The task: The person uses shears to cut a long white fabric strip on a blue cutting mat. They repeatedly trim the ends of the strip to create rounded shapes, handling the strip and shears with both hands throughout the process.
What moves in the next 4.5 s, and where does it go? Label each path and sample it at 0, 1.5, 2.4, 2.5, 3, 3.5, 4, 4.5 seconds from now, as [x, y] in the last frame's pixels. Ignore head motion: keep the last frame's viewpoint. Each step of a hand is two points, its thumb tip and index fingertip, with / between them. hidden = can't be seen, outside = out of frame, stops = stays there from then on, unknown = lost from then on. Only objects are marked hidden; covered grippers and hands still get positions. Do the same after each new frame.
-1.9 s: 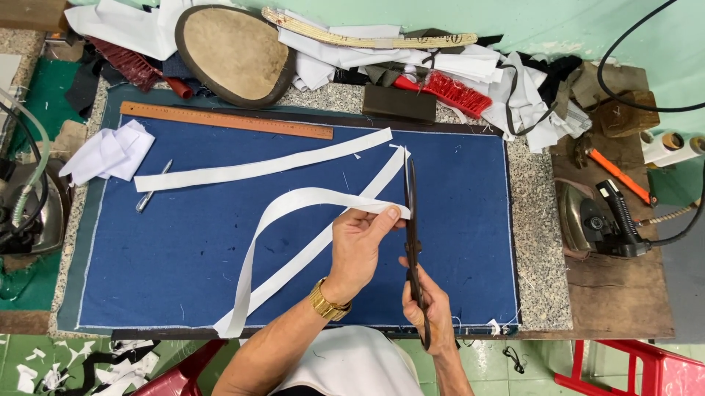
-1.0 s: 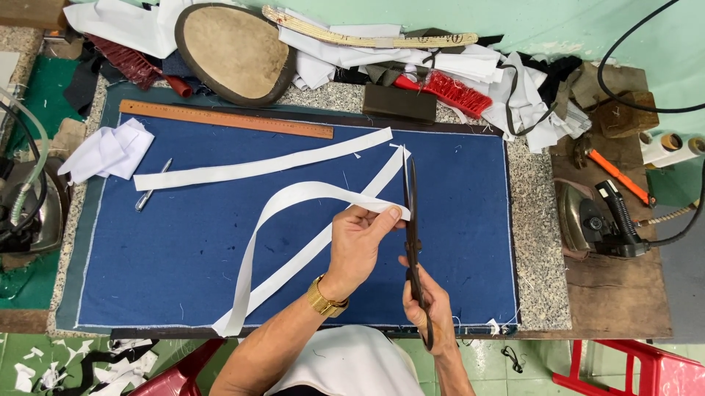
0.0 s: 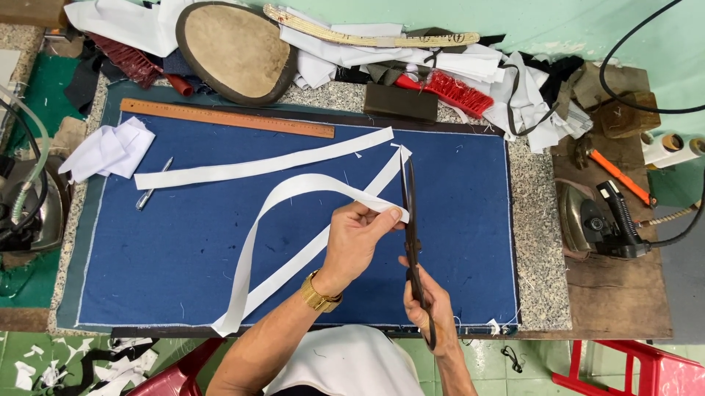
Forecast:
long white fabric strip: [258, 221] [247, 222] stops
left hand: [398, 212]/[402, 212] [393, 214]/[396, 215] [391, 215]/[393, 221] [392, 216]/[394, 221] [391, 218]/[394, 223] stops
right hand: [411, 305]/[401, 256] [414, 311]/[400, 261] [415, 312]/[404, 264] [416, 312]/[403, 264] [415, 312]/[405, 266] stops

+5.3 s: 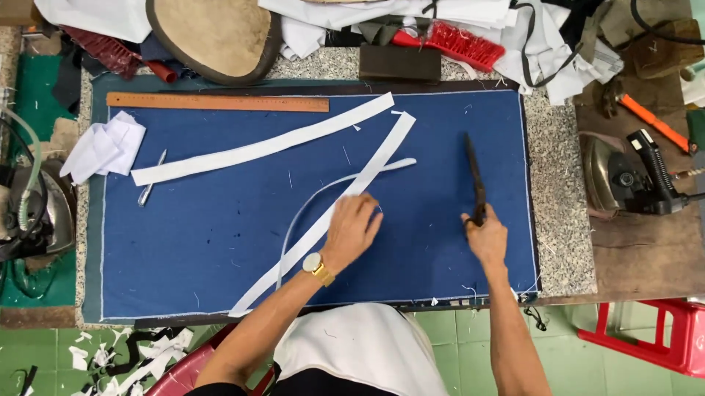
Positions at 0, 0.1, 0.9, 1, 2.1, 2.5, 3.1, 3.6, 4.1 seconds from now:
large black shears: [479, 189] [487, 186] [488, 190] [488, 190] [488, 190] [488, 190] [488, 188] [491, 198] [477, 259]
long white fabric strip: [303, 246] [295, 251] [299, 245] [294, 252] [249, 216] [296, 134] [300, 149] [310, 118] [346, 118]
left hand: [381, 213]/[378, 203] [369, 197]/[362, 177] [341, 213]/[348, 211] [341, 219]/[352, 219] [334, 185]/[343, 177] [403, 222]/[388, 211] [405, 213]/[397, 195] [421, 216]/[415, 192] [446, 210]/[445, 182]
right hand: [459, 219]/[479, 209] [475, 212]/[493, 201] [397, 207]/[393, 194] [404, 193]/[401, 178] [426, 206]/[427, 205] [406, 224]/[404, 226] [479, 222]/[484, 208] [481, 231]/[491, 210] [493, 308]/[455, 270]

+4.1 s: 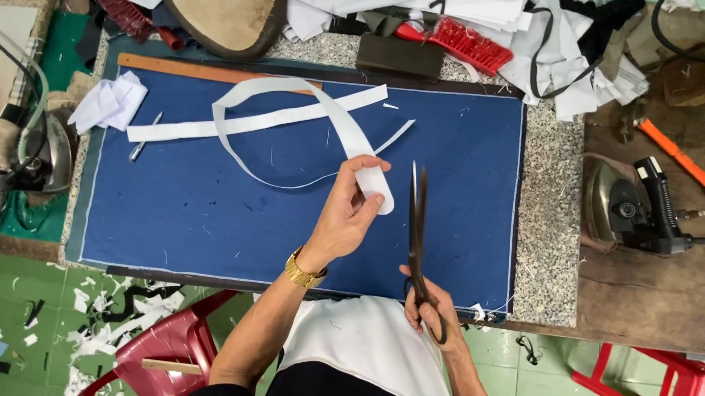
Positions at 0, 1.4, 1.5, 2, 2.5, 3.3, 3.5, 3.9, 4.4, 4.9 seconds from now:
large black shears: [416, 255] [412, 257] [412, 257] [412, 256] [412, 256] [415, 254] [417, 254] [417, 251] [460, 194] [471, 192]
long white fabric strip: [281, 84] [259, 88] [259, 88] [257, 89] [253, 91] [252, 91] [251, 91] [253, 89] [250, 90] [226, 97]
left hand: [380, 195]/[380, 165] [378, 199]/[375, 156] [378, 199]/[375, 156] [377, 200]/[374, 157] [377, 200]/[374, 156] [379, 199]/[379, 155] [382, 198]/[381, 155] [384, 196]/[384, 153] [358, 184]/[367, 161] [337, 160]/[304, 115]
right hand: [422, 307]/[402, 266] [412, 308]/[409, 267] [412, 308]/[410, 266] [411, 308]/[409, 267] [412, 305]/[410, 265] [414, 303]/[412, 268] [415, 302]/[414, 267] [415, 296]/[414, 266] [437, 225]/[457, 218] [467, 226]/[481, 204]

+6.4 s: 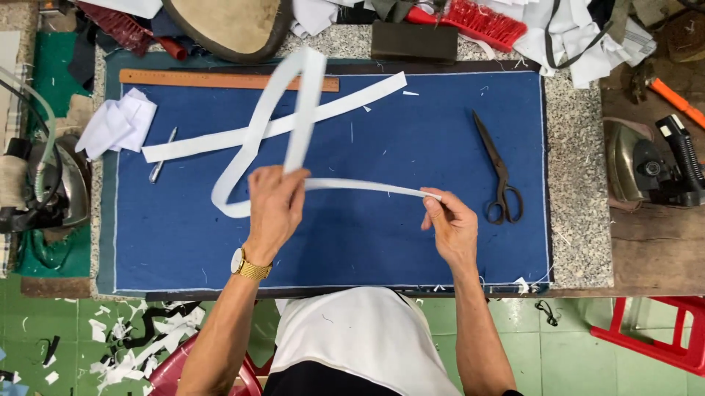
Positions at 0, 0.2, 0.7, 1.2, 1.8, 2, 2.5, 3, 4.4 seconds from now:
long white fabric strip: [251, 143] [243, 148] [230, 175] [229, 177] [220, 185] [219, 182] [219, 184] [219, 186] [253, 194]
left hand: [300, 184]/[310, 175] [281, 185]/[273, 162] [364, 230]/[378, 197] [380, 252]/[378, 209] [387, 255]/[392, 227] [385, 249]/[391, 230] [378, 228]/[383, 220] [374, 221]/[383, 214] [395, 234]/[392, 224]
right hand: [427, 198]/[421, 190] [419, 202]/[417, 194] [401, 249]/[412, 239] [404, 251]/[414, 240] [396, 251]/[401, 247] [396, 247]/[402, 243] [406, 241]/[403, 221] [405, 233]/[402, 225] [426, 174]/[418, 191]

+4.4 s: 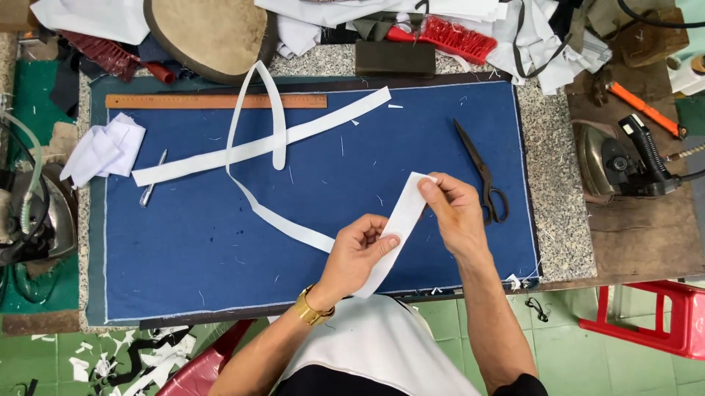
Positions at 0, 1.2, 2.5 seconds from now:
large black shears: [485, 175] [485, 175] [473, 186]
long white fabric strip: [259, 209] [261, 208] [247, 218]
left hand: [398, 239]/[394, 230] [396, 229]/[394, 215] [374, 203]/[373, 169]
right hand: [424, 180]/[417, 196] [441, 183]/[429, 174] [462, 212]/[477, 196]

